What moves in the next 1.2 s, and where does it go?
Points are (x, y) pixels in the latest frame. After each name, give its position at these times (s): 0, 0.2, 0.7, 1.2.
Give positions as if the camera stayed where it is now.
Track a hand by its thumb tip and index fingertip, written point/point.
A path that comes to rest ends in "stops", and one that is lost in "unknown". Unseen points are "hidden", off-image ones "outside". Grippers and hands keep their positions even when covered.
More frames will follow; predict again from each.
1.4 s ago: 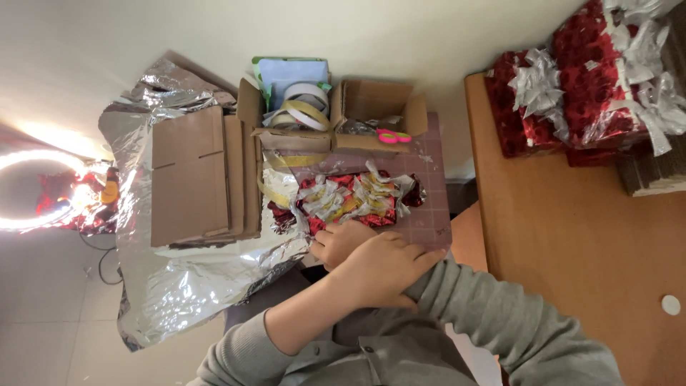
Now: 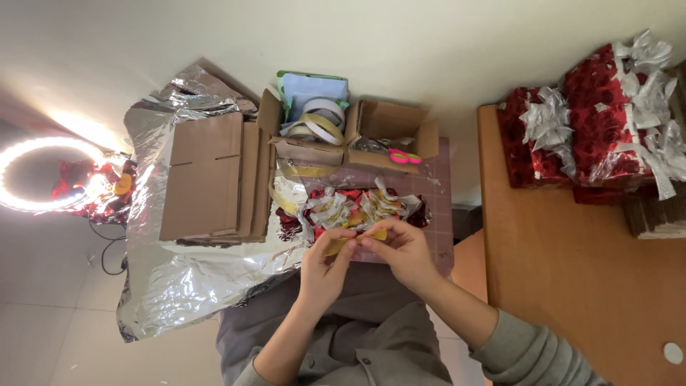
short gold ribbon piece: (357, 239) (350, 232) (352, 227) (350, 224)
left hand: (359, 243)/(360, 232) (350, 239)/(337, 219) (338, 228)/(340, 226) (348, 228)/(345, 223)
right hand: (359, 242)/(364, 232) (351, 238)/(358, 228) (353, 242)/(358, 233) (358, 227)/(361, 219)

